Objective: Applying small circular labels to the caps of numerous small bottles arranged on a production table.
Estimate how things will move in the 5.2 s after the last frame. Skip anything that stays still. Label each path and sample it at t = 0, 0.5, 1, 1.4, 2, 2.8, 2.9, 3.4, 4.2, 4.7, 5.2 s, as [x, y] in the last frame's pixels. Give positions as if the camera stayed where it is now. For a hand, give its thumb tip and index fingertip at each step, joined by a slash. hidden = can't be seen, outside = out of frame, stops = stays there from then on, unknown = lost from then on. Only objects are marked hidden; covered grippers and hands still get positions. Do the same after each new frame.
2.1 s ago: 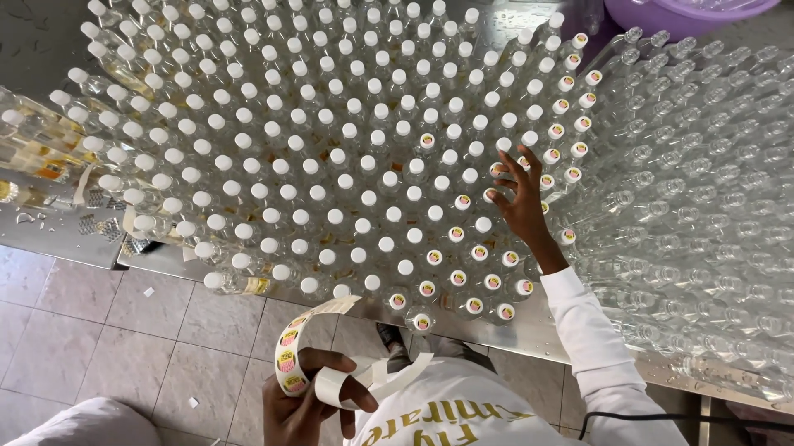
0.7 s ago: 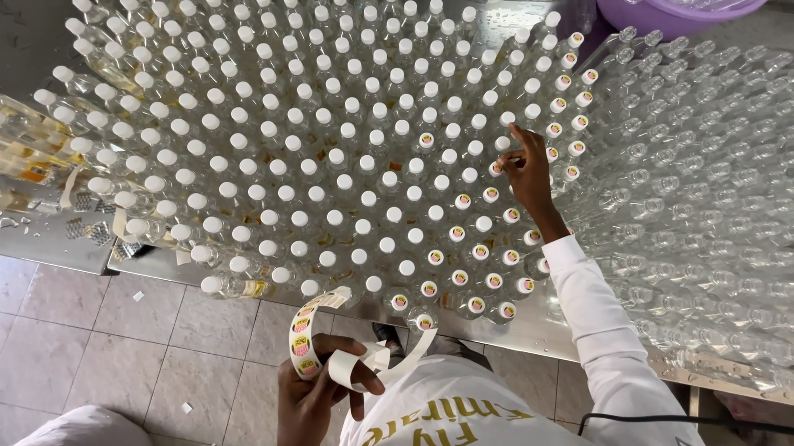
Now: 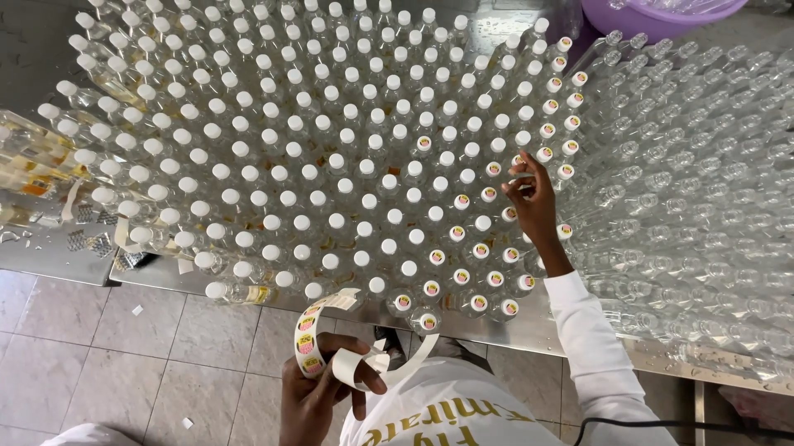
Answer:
strip of round pink and yellow labels: [308, 343] [303, 343] [305, 336] [316, 328] [322, 325] [333, 317] [332, 315] [340, 314] [387, 276] [389, 305] [390, 304]
left hand: [341, 350]/[365, 355] [336, 350]/[361, 353] [339, 344]/[362, 349] [348, 336]/[371, 341] [356, 334]/[378, 338] [366, 323]/[385, 331] [366, 323]/[385, 330] [372, 321]/[395, 325] [425, 278]/[417, 245] [423, 312]/[434, 301] [431, 310]/[434, 304]
right hand: [505, 185]/[520, 155] [484, 222]/[494, 189] [485, 215]/[490, 191] [529, 174]/[530, 154] [536, 128]/[550, 104] [528, 131]/[527, 130] [526, 131]/[525, 131] [529, 128]/[525, 126] [443, 292]/[439, 273] [445, 311]/[443, 300] [458, 306]/[448, 314]

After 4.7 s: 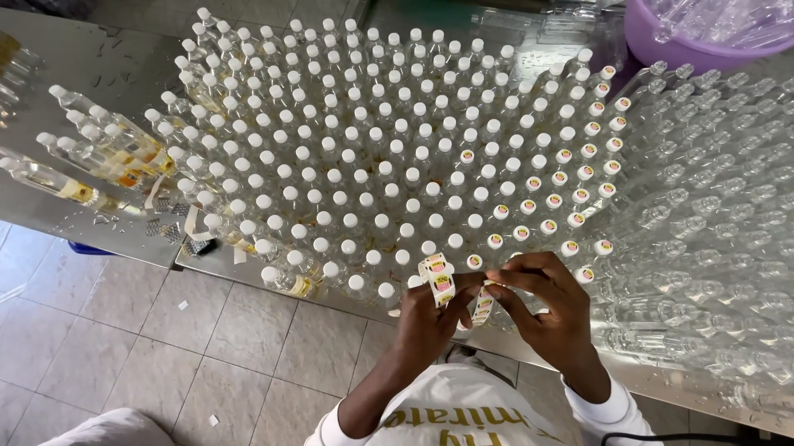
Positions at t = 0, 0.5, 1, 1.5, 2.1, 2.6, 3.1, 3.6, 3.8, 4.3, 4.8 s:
strip of round pink and yellow labels: [440, 279] [441, 279] [448, 271] [459, 272] [474, 276] [482, 278] [481, 277] [485, 286] stops
left hand: [471, 289]/[482, 281] [479, 287]/[481, 285] [489, 283]/[489, 277] [494, 283]/[502, 285] [502, 288]/[508, 287] [511, 293]/[515, 292] [518, 293]/[520, 284] [518, 300]/[529, 290] [517, 302]/[525, 294] [517, 296]/[512, 299] [522, 301]/[527, 291]
right hand: [493, 286]/[493, 274] [505, 284]/[497, 288] [499, 297]/[507, 283] [512, 282]/[525, 259] [522, 288]/[532, 277] [531, 309]/[540, 298] [531, 307]/[569, 279] [540, 304]/[588, 275] [545, 306]/[588, 284] [543, 320]/[594, 307] [539, 301]/[578, 292]

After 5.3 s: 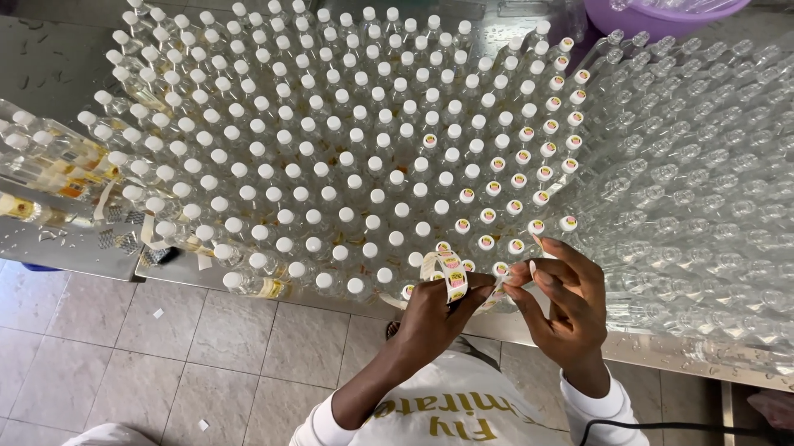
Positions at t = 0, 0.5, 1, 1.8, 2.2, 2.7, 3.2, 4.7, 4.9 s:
strip of round pink and yellow labels: [453, 275] [398, 293] [389, 303] [381, 295] [382, 286] [390, 279] [393, 276] [398, 268] [387, 253]
left hand: [486, 289]/[493, 284] [440, 311]/[454, 311] [431, 314]/[445, 327] [422, 304]/[438, 315] [420, 295]/[435, 305] [428, 291]/[440, 302] [431, 287]/[443, 297] [434, 274]/[448, 285] [418, 247]/[429, 253]
right hand: [513, 283]/[539, 277] [536, 152]/[551, 128] [503, 129]/[504, 113] [508, 108]/[516, 84] [507, 108]/[515, 78] [535, 98]/[546, 75] [535, 103]/[542, 76] [537, 75]/[531, 73] [526, 90]/[522, 81]

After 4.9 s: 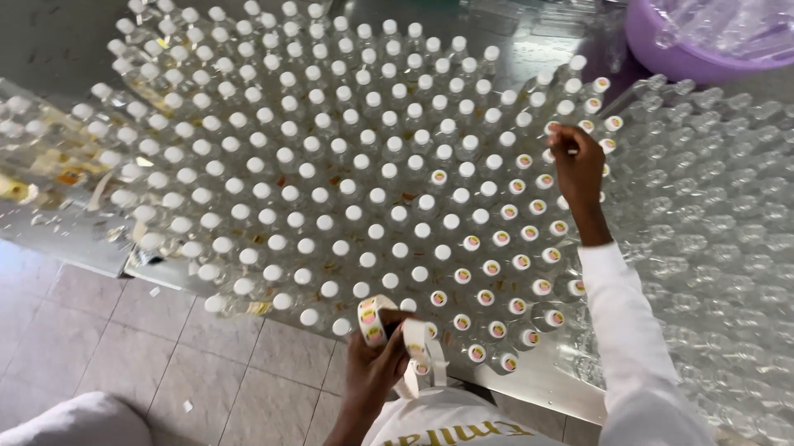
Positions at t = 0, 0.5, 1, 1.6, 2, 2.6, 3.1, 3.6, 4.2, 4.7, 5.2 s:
strip of round pink and yellow labels: [373, 325] [367, 319] [366, 347] [375, 353] [378, 350] [384, 360] [386, 359] [392, 364] [397, 346] [398, 353] [405, 355]
left hand: [408, 323]/[419, 329] [410, 326]/[414, 315] [406, 365]/[419, 353] [419, 358]/[420, 358] [429, 373]/[433, 331] [430, 374]/[435, 362] [429, 370]/[432, 363] [436, 376]/[450, 360] [438, 354]/[441, 353] [443, 367]/[450, 331] [444, 365]/[456, 353]
right hand: [550, 144]/[547, 132] [425, 354]/[424, 333] [426, 368]/[425, 353] [432, 401]/[436, 400] [447, 385]/[458, 367] [452, 384]/[460, 383] [444, 394]/[474, 391] [460, 380]/[487, 387] [464, 399]/[500, 410] [463, 372]/[484, 393] [470, 363]/[495, 376]

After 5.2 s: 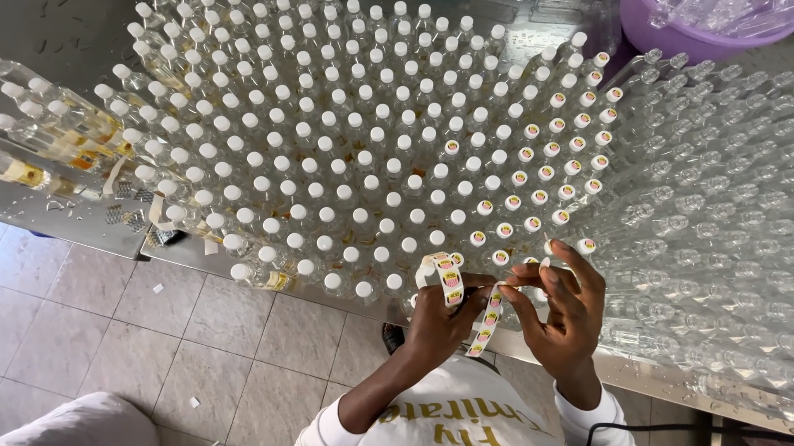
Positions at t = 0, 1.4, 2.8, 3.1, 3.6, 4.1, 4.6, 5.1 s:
strip of round pink and yellow labels: [449, 280] outside hidden outside outside outside outside outside
left hand: [485, 290]/[494, 283] [628, 335]/[623, 339] unknown
right hand: [512, 283]/[545, 275] [467, 237]/[484, 201] [463, 204]/[460, 180] [446, 237]/[447, 206] [445, 236]/[433, 216] [437, 229]/[432, 204] [421, 272]/[425, 242] [419, 268]/[420, 241]

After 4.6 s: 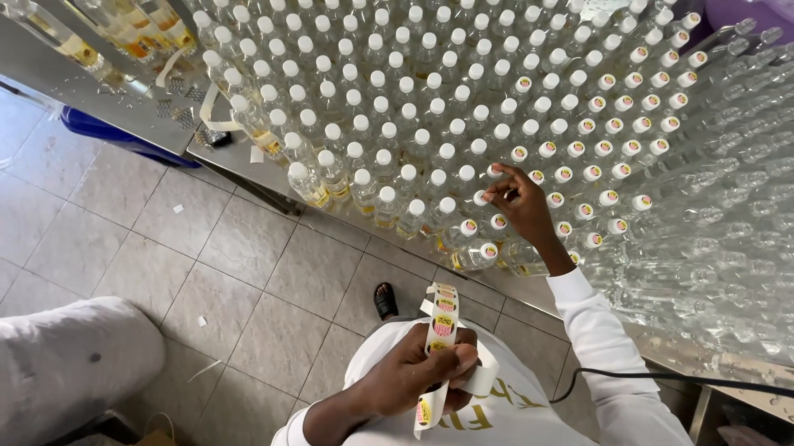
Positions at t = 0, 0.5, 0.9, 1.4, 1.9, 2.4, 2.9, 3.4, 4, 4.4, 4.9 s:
strip of round pink and yellow labels: [442, 332] [405, 322] [381, 321] [371, 306] [360, 262] [377, 221] [438, 223] [499, 201] [517, 181] [520, 186] [511, 182]
left hand: [470, 347]/[446, 372] [429, 337]/[413, 364] [408, 331]/[389, 360] [395, 317]/[379, 346] [384, 251]/[390, 278] [403, 211]/[422, 224] [474, 235]/[491, 227] [539, 211]/[540, 216] [559, 190]/[558, 195] [557, 198]/[564, 192] [555, 199]/[549, 202]
right hand: [484, 196]/[493, 168] [480, 194]/[487, 167] [448, 204]/[449, 199] [438, 200]/[442, 196] [451, 187]/[447, 182] [412, 281]/[425, 249] [488, 247]/[496, 228] [554, 232]/[562, 227] [568, 218]/[591, 201] [571, 213]/[604, 187] [572, 210]/[601, 193]

